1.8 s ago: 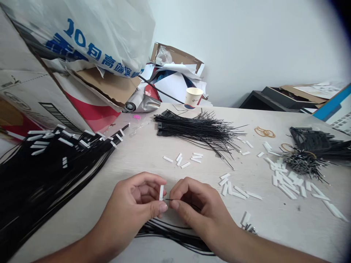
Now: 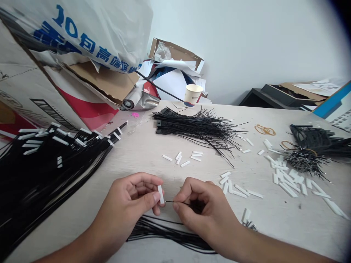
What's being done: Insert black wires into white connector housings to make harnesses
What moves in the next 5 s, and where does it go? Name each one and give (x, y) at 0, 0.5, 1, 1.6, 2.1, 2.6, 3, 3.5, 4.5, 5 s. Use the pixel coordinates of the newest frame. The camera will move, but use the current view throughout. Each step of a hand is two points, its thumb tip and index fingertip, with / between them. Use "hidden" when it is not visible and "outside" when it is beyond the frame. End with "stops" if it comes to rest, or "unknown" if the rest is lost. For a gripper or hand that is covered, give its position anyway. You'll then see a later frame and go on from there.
white connector housing: (161, 194) (160, 194) (160, 195) (160, 198) (160, 199) (160, 201) (161, 197) (144, 181) (148, 181) (153, 183)
black wire harness bundle: (165, 232) (165, 232) (163, 234) (164, 234) (162, 235) (162, 237) (162, 237) (158, 236) (164, 231) (166, 234)
left hand: (164, 191)/(163, 186) (163, 192)/(163, 186) (164, 192)/(163, 187) (165, 194)/(164, 189) (164, 196)/(163, 193) (164, 197)/(162, 193) (164, 194)/(162, 188) (151, 179)/(147, 175) (153, 180)/(150, 177) (156, 181)/(157, 172)
right hand: (177, 206)/(183, 210) (178, 206)/(183, 211) (174, 202)/(180, 210) (174, 209)/(177, 213) (174, 208)/(174, 214) (170, 211)/(170, 215) (169, 206)/(173, 214) (179, 205)/(169, 203) (249, 217)/(255, 255) (225, 195)/(220, 187)

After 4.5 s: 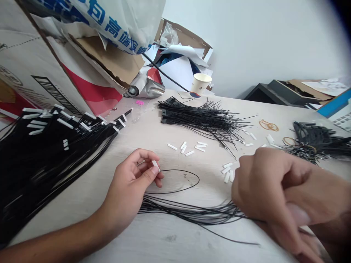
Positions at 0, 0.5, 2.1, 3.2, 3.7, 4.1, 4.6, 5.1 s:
white connector housing: (156, 166) (161, 167) (166, 175) (159, 168) (160, 168) (160, 168) (159, 168) (164, 172)
black wire harness bundle: (175, 208) (178, 210) (175, 210) (174, 214) (173, 213) (174, 214) (172, 214) (174, 211)
left hand: (161, 165)/(158, 162) (165, 165)/(164, 158) (170, 175)/(167, 170) (163, 168)/(160, 166) (164, 168)/(160, 165) (163, 168)/(160, 165) (164, 168)/(161, 165) (167, 171)/(166, 165)
right hand: (270, 194)/(265, 228) (246, 175)/(239, 168) (180, 178)/(178, 178) unknown

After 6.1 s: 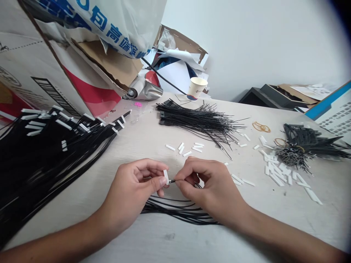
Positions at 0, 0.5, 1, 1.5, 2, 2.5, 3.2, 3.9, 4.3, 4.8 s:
white connector housing: (166, 177) (166, 178) (166, 178) (157, 168) (155, 165) (157, 168) (157, 168) (154, 165) (155, 167) (160, 171)
black wire harness bundle: (174, 209) (174, 209) (173, 210) (166, 209) (154, 208) (154, 210) (171, 210) stops
left hand: (169, 178)/(168, 172) (169, 177)/(168, 172) (169, 178)/(168, 173) (162, 166)/(158, 164) (160, 166)/(155, 163) (162, 169)/(158, 164) (162, 169)/(157, 165) (158, 165)/(154, 164) (159, 165)/(155, 162) (163, 170)/(161, 167)
right hand: (182, 181)/(178, 187) (179, 182)/(178, 187) (175, 184)/(175, 186) (183, 183)/(175, 182) (165, 204)/(165, 210) (167, 206)/(166, 210) (207, 206)/(198, 212) (286, 222)/(304, 255) (283, 184)/(278, 178) (186, 172)/(186, 182)

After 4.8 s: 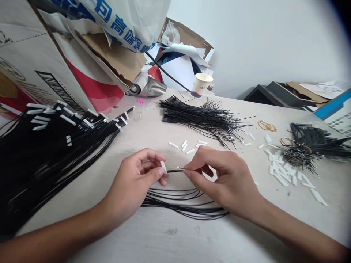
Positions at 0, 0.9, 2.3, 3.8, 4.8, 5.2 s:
white connector housing: (163, 167) (170, 175) (172, 178) (163, 166) stops
black wire harness bundle: (175, 205) (177, 209) (178, 210) (155, 205) (173, 204) (176, 202)
left hand: (166, 167)/(165, 163) (172, 175)/(175, 169) (175, 177)/(176, 174) (165, 166)/(162, 161) stops
right hand: (190, 169)/(190, 179) (185, 182)/(186, 189) (183, 188)/(189, 190) (166, 215)/(168, 225) (226, 214)/(221, 226) (238, 195)/(227, 201)

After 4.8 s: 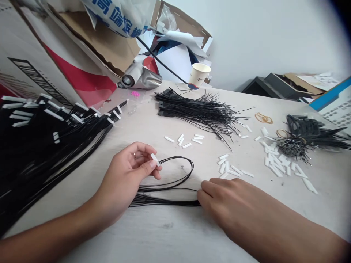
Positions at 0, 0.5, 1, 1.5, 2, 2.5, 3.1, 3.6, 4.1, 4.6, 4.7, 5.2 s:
white connector housing: (155, 160) (156, 159) (155, 159) (156, 159) (155, 160) (155, 160) (159, 164) (166, 172) (166, 174) stops
black wire harness bundle: (167, 200) (171, 198) (173, 189) (174, 186) (174, 188) (175, 187) (171, 191) (171, 197) stops
left hand: (159, 160)/(154, 156) (160, 160)/(155, 154) (159, 160)/(155, 155) (159, 160)/(155, 155) (158, 160)/(155, 155) (158, 161)/(155, 156) (162, 163)/(159, 160) (169, 172)/(167, 165) (170, 174)/(169, 169) (170, 174)/(170, 170) stops
right hand: (221, 207)/(216, 218) (232, 188)/(221, 194) (231, 165)/(228, 175) (228, 152)/(226, 160) (225, 156)/(223, 164) (258, 137)/(258, 139) (198, 161)/(194, 162) (180, 171)/(176, 180) (179, 173)/(175, 181) (179, 176)/(177, 181) stops

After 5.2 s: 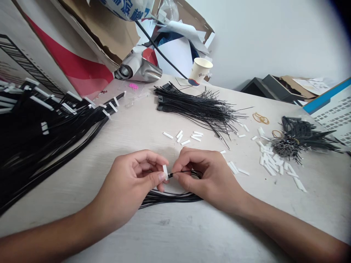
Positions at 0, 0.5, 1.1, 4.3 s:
white connector housing: (165, 172) (166, 175) (157, 162) (159, 165)
black wire harness bundle: (170, 197) (172, 200) (159, 196) (174, 199)
left hand: (169, 171)/(169, 168) (170, 174)/(171, 170) (162, 162)/(157, 158) (161, 163)/(159, 160)
right hand: (177, 175)/(176, 180) (174, 181)/(175, 182) (176, 197)/(179, 209) unknown

